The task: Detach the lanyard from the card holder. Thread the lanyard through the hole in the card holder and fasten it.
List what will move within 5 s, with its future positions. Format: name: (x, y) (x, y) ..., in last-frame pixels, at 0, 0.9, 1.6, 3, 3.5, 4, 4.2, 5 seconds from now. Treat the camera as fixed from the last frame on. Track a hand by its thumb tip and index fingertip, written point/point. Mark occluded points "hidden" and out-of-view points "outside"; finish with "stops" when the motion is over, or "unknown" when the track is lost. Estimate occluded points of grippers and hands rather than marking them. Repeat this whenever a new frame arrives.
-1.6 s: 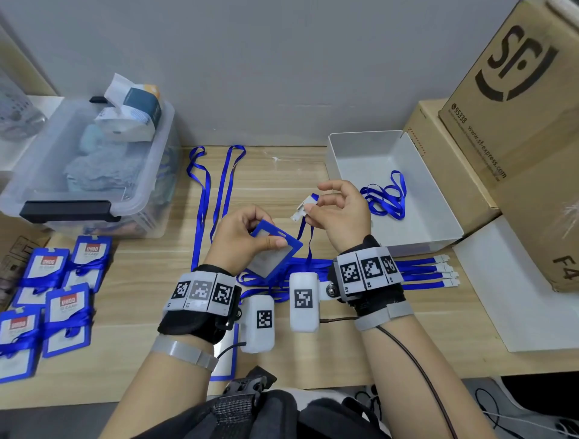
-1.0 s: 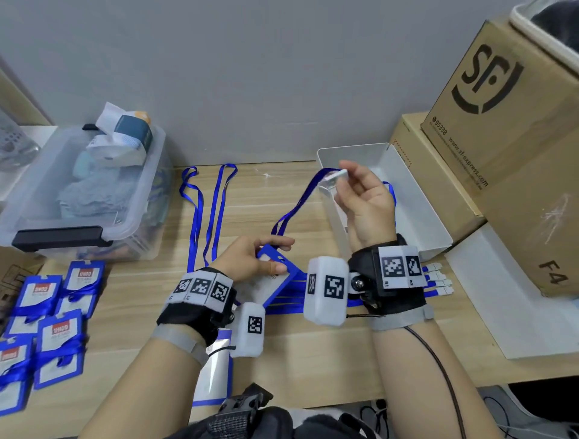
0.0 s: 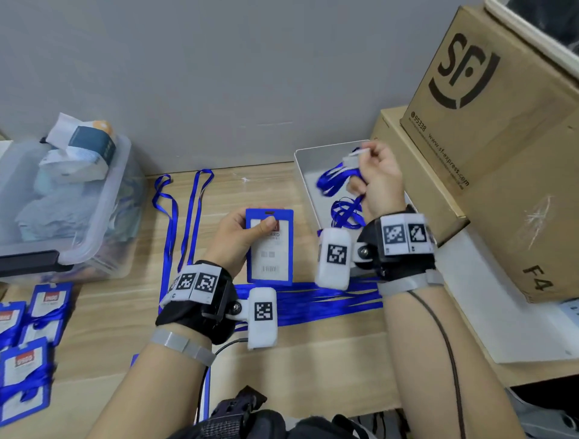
blue card holder: (270, 247) (285, 255) (283, 273) (254, 303) (249, 311) stops
blue lanyard with white clip: (336, 178) (353, 233) stops
blue lanyard with white clip: (321, 315) (332, 309) (334, 312) (277, 329) (274, 337) (280, 341) (281, 338) (262, 321)
left hand: (275, 219)/(273, 213) (281, 230)/(289, 236) (281, 248)/(289, 254) (249, 269)/(254, 246) (245, 276)/(247, 255) (248, 274)/(249, 253) (249, 274)/(251, 248) (243, 267)/(256, 262)
right hand: (362, 154)/(361, 150) (404, 271)/(415, 272) (408, 299)/(428, 294) (270, 265)/(258, 258) (263, 271)/(251, 258) (264, 272)/(249, 277) (264, 272)/(251, 279) (255, 270)/(253, 277)

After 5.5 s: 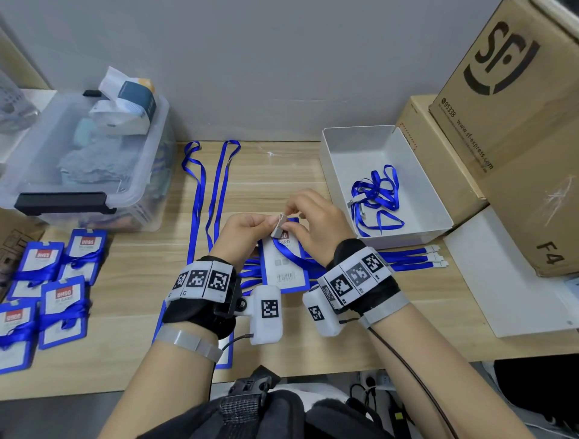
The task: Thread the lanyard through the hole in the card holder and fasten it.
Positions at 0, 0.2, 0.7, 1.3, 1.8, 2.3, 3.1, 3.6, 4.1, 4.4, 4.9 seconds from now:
blue card holder: (284, 260) (286, 259) (292, 258) (293, 262) (293, 262) (292, 259) (280, 246) (271, 241) (270, 248) stops
blue lanyard with white clip: (302, 261) (302, 259) (304, 255) (305, 257) (304, 256) (304, 254) (301, 262) (293, 285) stops
left hand: (278, 214)/(290, 223) (276, 213)/(287, 226) (281, 229)/(292, 221) (283, 232)/(294, 227) (282, 232)/(294, 227) (283, 230)/(294, 222) (280, 236)/(283, 201) (271, 218)/(279, 202) (278, 224)/(287, 203) (281, 228)/(292, 209) (279, 223)/(290, 205)
right hand: (284, 222)/(287, 215) (285, 222)/(284, 218) (288, 220)/(288, 213) (290, 223)/(289, 217) (286, 226)/(289, 226) (292, 210)/(292, 205) (313, 202)/(311, 205) (304, 221)/(300, 226) (292, 232)/(291, 233) (294, 234)/(292, 232) (294, 230)/(297, 222)

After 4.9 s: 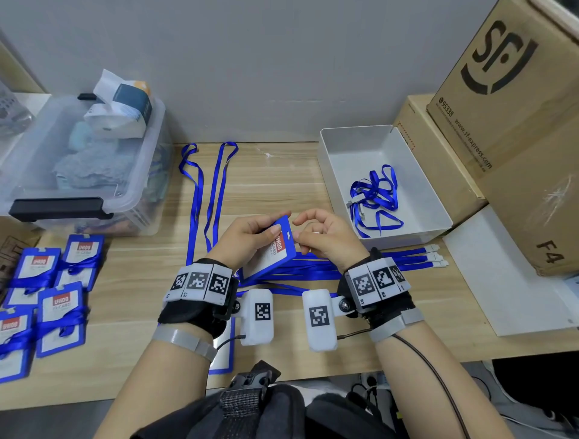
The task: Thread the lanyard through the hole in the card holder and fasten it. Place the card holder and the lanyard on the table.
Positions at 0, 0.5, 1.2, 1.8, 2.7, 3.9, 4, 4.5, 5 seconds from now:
blue card holder: (269, 250) (272, 250) (270, 252) (261, 245) (137, 323) hidden hidden hidden (140, 325)
blue lanyard with white clip: (289, 290) (290, 289) (292, 290) (309, 290) (189, 232) (193, 192) (189, 193) (170, 214) (170, 214)
left hand: (278, 226)/(289, 208) (280, 227)/(292, 208) (280, 231)/(291, 217) (264, 221)/(275, 208) (128, 305)/(131, 294) (174, 228)/(175, 224) (177, 234)/(175, 230) (167, 257)/(160, 248) (148, 326)/(131, 311)
right hand: (294, 233)/(297, 225) (296, 229)/(300, 219) (299, 239)/(298, 224) (296, 243)/(298, 229) (200, 216)/(203, 225) (221, 160)/(207, 149) (211, 157)/(199, 143) (201, 196)/(198, 181) (174, 285)/(159, 286)

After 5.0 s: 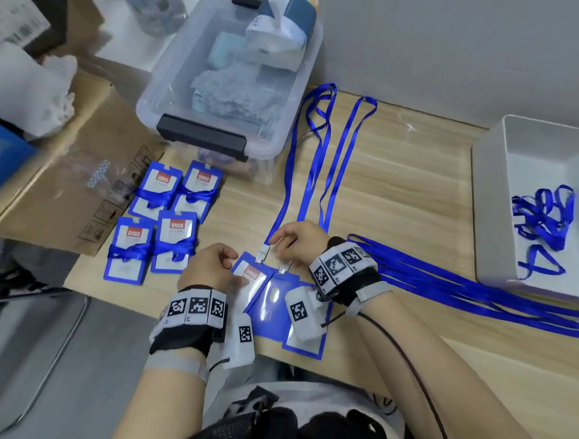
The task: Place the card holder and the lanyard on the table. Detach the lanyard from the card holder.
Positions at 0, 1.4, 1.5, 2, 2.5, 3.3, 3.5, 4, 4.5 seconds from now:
blue card holder: (247, 281) (244, 298) stops
blue card holder: (175, 242) (235, 223) (261, 217) (395, 242) (448, 247) (443, 254) (467, 281) (447, 262) (442, 262)
blue lanyard with white clip: (176, 246) (237, 227) (263, 221) (397, 247) (451, 253) (464, 260) (480, 283) (492, 299) (498, 331)
left hand: (247, 279)/(235, 259) (234, 232)/(219, 191) (270, 239)/(251, 186) (398, 269)/(391, 196) (452, 256)/(437, 224) (432, 256)/(444, 232) (450, 284)/(474, 272) (440, 252)/(457, 242) (439, 252)/(446, 232)
right hand: (283, 251)/(270, 247) (257, 225)/(248, 204) (283, 222)/(275, 199) (418, 247)/(419, 228) (478, 257)/(500, 260) (510, 271)/(493, 246) (498, 259)/(486, 226) (493, 293)/(481, 260) (490, 276)/(511, 274)

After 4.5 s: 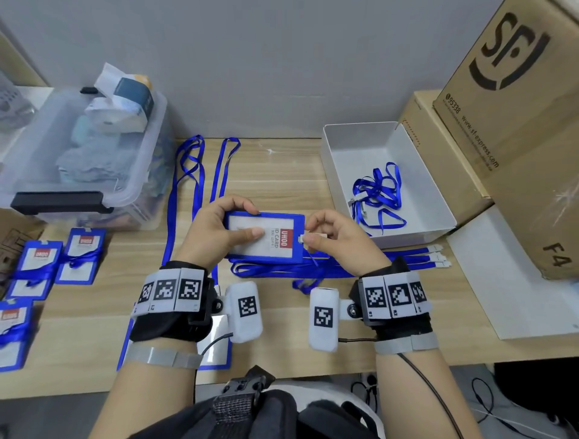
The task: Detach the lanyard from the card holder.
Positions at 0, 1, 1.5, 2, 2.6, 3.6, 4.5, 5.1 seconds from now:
blue card holder: (265, 237) (280, 257) (291, 257) (288, 260) (286, 261) (270, 265) (269, 253) (274, 252)
blue lanyard with white clip: (312, 272) (305, 255) (284, 200) (286, 201) (282, 202) (306, 246) (306, 241) (299, 219)
left hand: (263, 230)/(254, 213) (291, 227)/(295, 220) (280, 213)/(295, 215) (279, 207)/(296, 221) (276, 204)/(291, 224) (284, 233)/(289, 216) (279, 234)/(263, 207) (299, 238)/(298, 182)
right hand: (301, 235)/(307, 228) (282, 213)/(287, 208) (281, 209)/(282, 206) (280, 212)/(286, 210) (281, 221)/(286, 221) (286, 207)/(298, 182) (282, 207)/(295, 174) (289, 172)/(289, 148)

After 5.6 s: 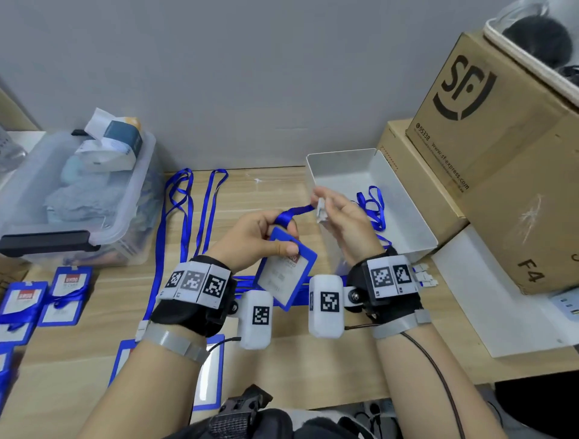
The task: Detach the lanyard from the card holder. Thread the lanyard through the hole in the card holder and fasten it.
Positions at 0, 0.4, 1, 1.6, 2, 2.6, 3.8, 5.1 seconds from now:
blue card holder: (286, 268) (307, 247) (293, 233) (299, 248) (302, 261) (297, 259) (254, 268) (250, 270)
blue lanyard with white clip: (294, 214) (298, 199) (357, 204) (354, 211) stops
blue lanyard with white clip: hidden hidden (332, 289) (357, 294) (357, 295) (365, 288) (296, 267) (289, 275)
left hand: (298, 251)/(294, 237) (326, 223)/(318, 201) (288, 207)/(289, 209) (281, 223)/(287, 222) (287, 237)/(291, 232) (293, 241)/(297, 238) (269, 241)/(272, 223) (266, 242)/(271, 237)
right hand: (318, 199)/(309, 190) (301, 243)/(291, 237) (359, 209)/(367, 198) (433, 281)/(443, 280) (416, 285)/(432, 279) (401, 254)/(418, 249) (277, 236)/(277, 237) (271, 232)/(272, 234)

